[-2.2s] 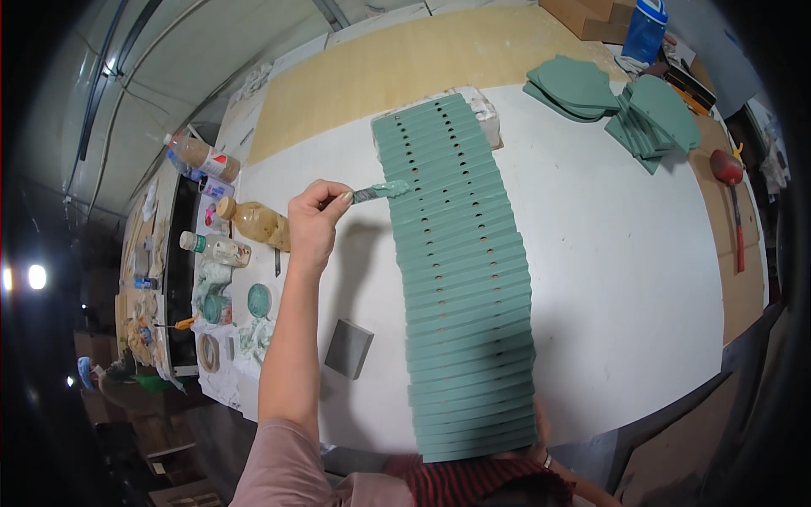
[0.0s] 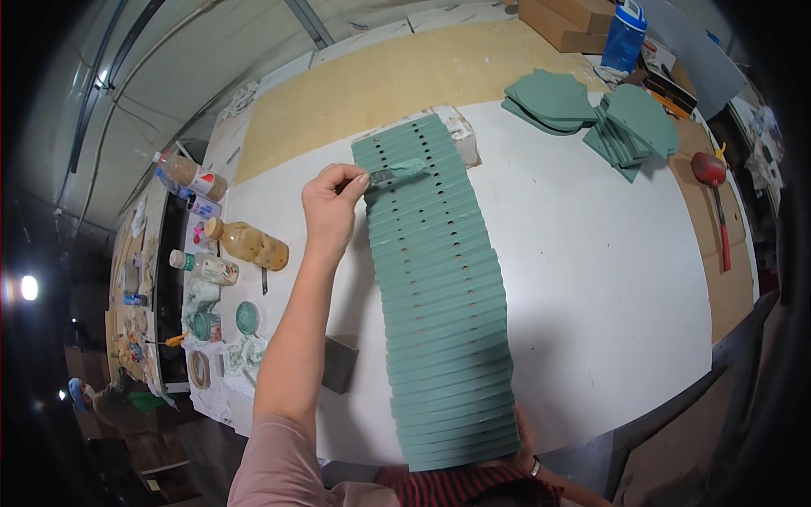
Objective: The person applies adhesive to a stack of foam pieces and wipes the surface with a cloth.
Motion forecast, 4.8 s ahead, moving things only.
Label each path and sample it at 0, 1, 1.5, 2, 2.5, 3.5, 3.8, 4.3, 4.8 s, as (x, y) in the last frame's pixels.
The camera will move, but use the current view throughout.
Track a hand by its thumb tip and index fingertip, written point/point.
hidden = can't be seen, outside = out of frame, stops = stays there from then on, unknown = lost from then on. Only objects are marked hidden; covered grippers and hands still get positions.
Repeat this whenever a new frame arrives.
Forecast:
long stack of green foam pieces: (440, 281) (468, 269) (483, 276) (471, 291) (449, 281) (439, 305) (436, 307) (435, 293) (440, 293)
metal blade applicator with green paste: (395, 174) (232, 344) (247, 320) (241, 325) stops
stained white cloth: (247, 355) (247, 355) (247, 355) (252, 369) (455, 420) (440, 435) (403, 453) (456, 407) (409, 422)
left hand: (366, 178)/(367, 177) (237, 358)/(239, 356) (240, 324)/(235, 321) (243, 369)/(238, 355) (426, 447)/(452, 446) (444, 438)/(470, 425) (415, 438)/(441, 428) (443, 421)/(479, 412) (396, 429)/(425, 418)
right hand: (469, 459)/(512, 403) (484, 456)/(515, 404) (508, 440)/(540, 390) (490, 436)/(519, 393) (474, 445)/(509, 387) (462, 440)/(509, 380) (463, 442)/(512, 382) (446, 448)/(486, 390) (459, 446)/(497, 391)

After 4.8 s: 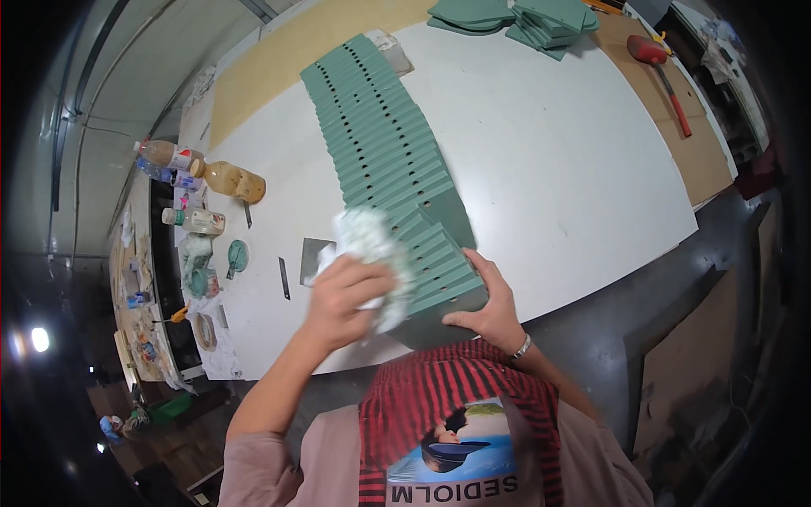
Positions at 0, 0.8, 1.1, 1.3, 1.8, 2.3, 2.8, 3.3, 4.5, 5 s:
long stack of green foam pieces: (387, 165) (371, 135) (371, 134) (387, 163) (381, 167) (372, 143) (390, 180) (386, 169) (387, 170) (395, 181)
stained white cloth: (367, 260) (405, 189) (385, 196) (356, 214) (356, 224) (376, 202) (351, 282) (346, 201) (329, 227) (353, 172)
left hand: (371, 296)/(392, 270) (426, 233)/(454, 203) (397, 244)/(433, 216) (363, 259)/(393, 235) (366, 242)/(381, 218) (383, 253)/(409, 231) (345, 268)/(350, 239) (358, 238)/(378, 219) (350, 197)/(344, 188) (394, 168)/(397, 163)
right hand: (444, 318)/(466, 252) (439, 309)/(476, 224) (432, 312)/(466, 226) (435, 313)/(464, 227) (427, 311)/(453, 228) (427, 310)/(453, 227) (431, 304)/(464, 207) (428, 304)/(467, 213) stops

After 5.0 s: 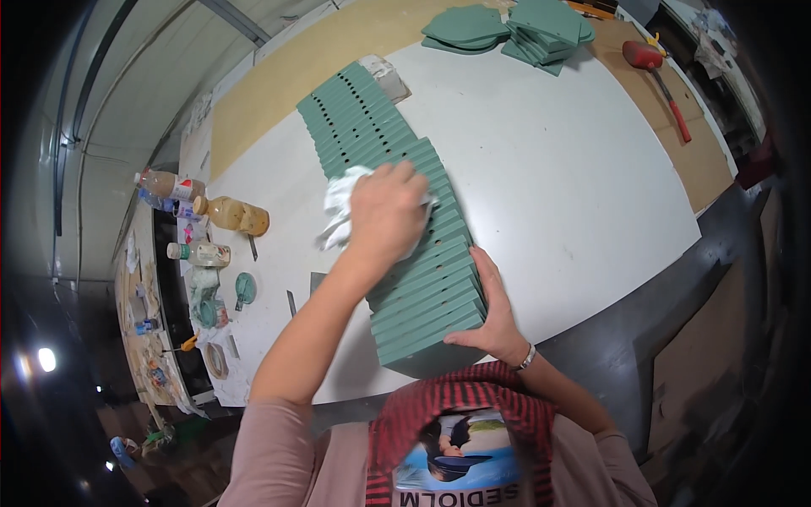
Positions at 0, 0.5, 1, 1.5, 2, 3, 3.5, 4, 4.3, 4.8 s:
long stack of green foam pieces: (403, 215) (394, 191) (392, 193) (402, 200) (406, 210) (410, 210) (404, 198) (408, 207) (409, 208) (416, 209)
stained white cloth: (361, 209) (420, 199) (446, 288) (365, 266) (378, 344) (351, 295) (445, 267) (357, 287) (345, 275) (358, 178)
left hand: (403, 203)/(405, 199) (435, 227)/(443, 208) (395, 291)/(414, 262) (395, 312)/(414, 284) (369, 316)/(375, 289) (335, 239)/(345, 235) (438, 315)/(474, 296) (381, 348)/(401, 338) (326, 270)/(334, 253) (353, 221)/(372, 194)
right hand: (442, 338)/(472, 251) (444, 336)/(475, 251) (447, 324)/(472, 250) (450, 330)/(475, 247) (474, 253)/(486, 213) (457, 333)/(490, 245) (451, 341)/(480, 254) (453, 336)/(484, 247) (456, 334)/(486, 248) (455, 341)/(486, 253)

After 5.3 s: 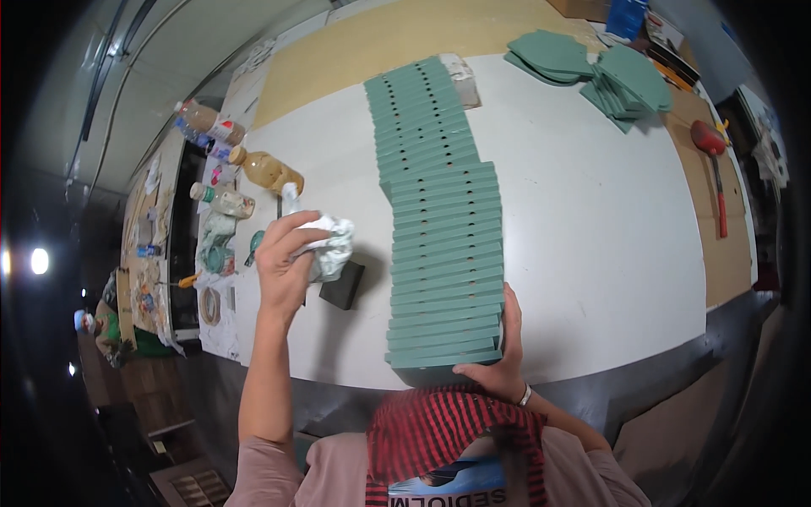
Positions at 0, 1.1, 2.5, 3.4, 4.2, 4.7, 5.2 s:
stained white cloth: (321, 243) (413, 137) (369, 130) (452, 126) (472, 120) (443, 106) (428, 108)
left hand: (308, 257)/(325, 239) (399, 158)/(427, 152) (356, 144)/(370, 143) (435, 139)/(450, 110) (451, 129)/(462, 114) (440, 132)/(452, 108) (426, 130)/(450, 121)
right hand: (452, 368)/(505, 292) (457, 211)/(485, 167) (452, 160)/(469, 144) (449, 166)/(468, 142) (454, 169)/(478, 150) (448, 166)/(475, 152) (451, 164)/(472, 149)

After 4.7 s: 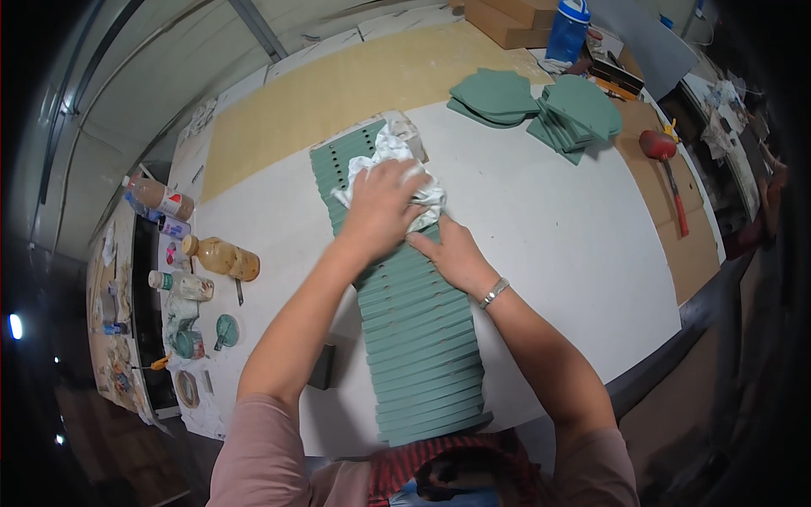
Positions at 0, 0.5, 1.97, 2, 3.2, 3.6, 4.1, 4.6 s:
stained white cloth: (395, 177) (381, 182) (367, 172) (362, 175) (338, 219) (350, 227) (372, 178) (348, 190)
left hand: (396, 205)/(406, 179) (381, 205)/(404, 192) (370, 186)/(391, 172) (366, 188)/(387, 174) (327, 238)/(344, 225) (344, 248)/(363, 235) (394, 168)/(388, 157) (371, 174)/(360, 169)
right hand: (408, 240)/(431, 216) (410, 238)/(428, 216) (423, 235)/(436, 214) (420, 236)/(434, 214) (427, 232)/(435, 212) stops

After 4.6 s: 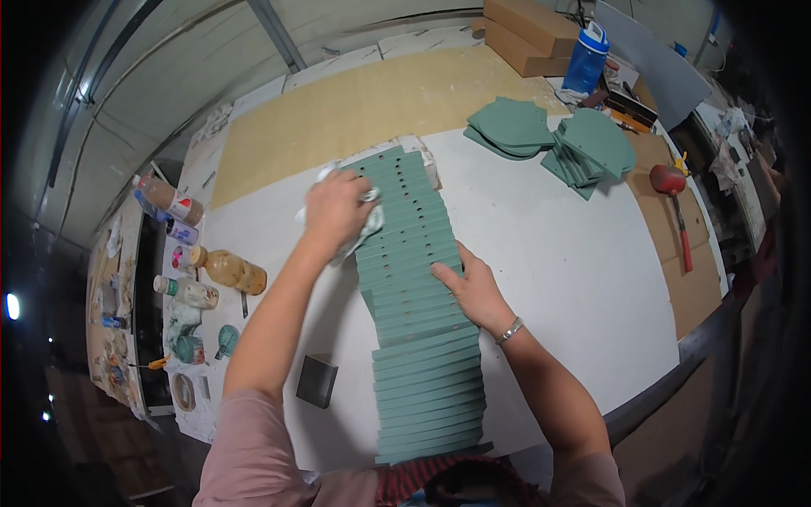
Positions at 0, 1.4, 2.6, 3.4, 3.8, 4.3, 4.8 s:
long stack of green foam pieces: (413, 302) (415, 294) (417, 283) (418, 291) (423, 294) (424, 288) (412, 296)
stained white cloth: (355, 215) (327, 222) (392, 167) (383, 153) (355, 207) (337, 324) (353, 311)
left hand: (379, 201)/(368, 195) (315, 204)/(323, 193) (391, 156)/(398, 148) (388, 155)/(394, 150) (340, 205)/(347, 193) (330, 309)/(330, 294) (349, 287)/(346, 239)
right hand: (435, 267)/(445, 243) (429, 212)/(448, 190) (393, 191)/(402, 161) (395, 187)/(405, 159) (391, 187)/(399, 166) (432, 183)/(443, 172) (417, 258)/(433, 229)

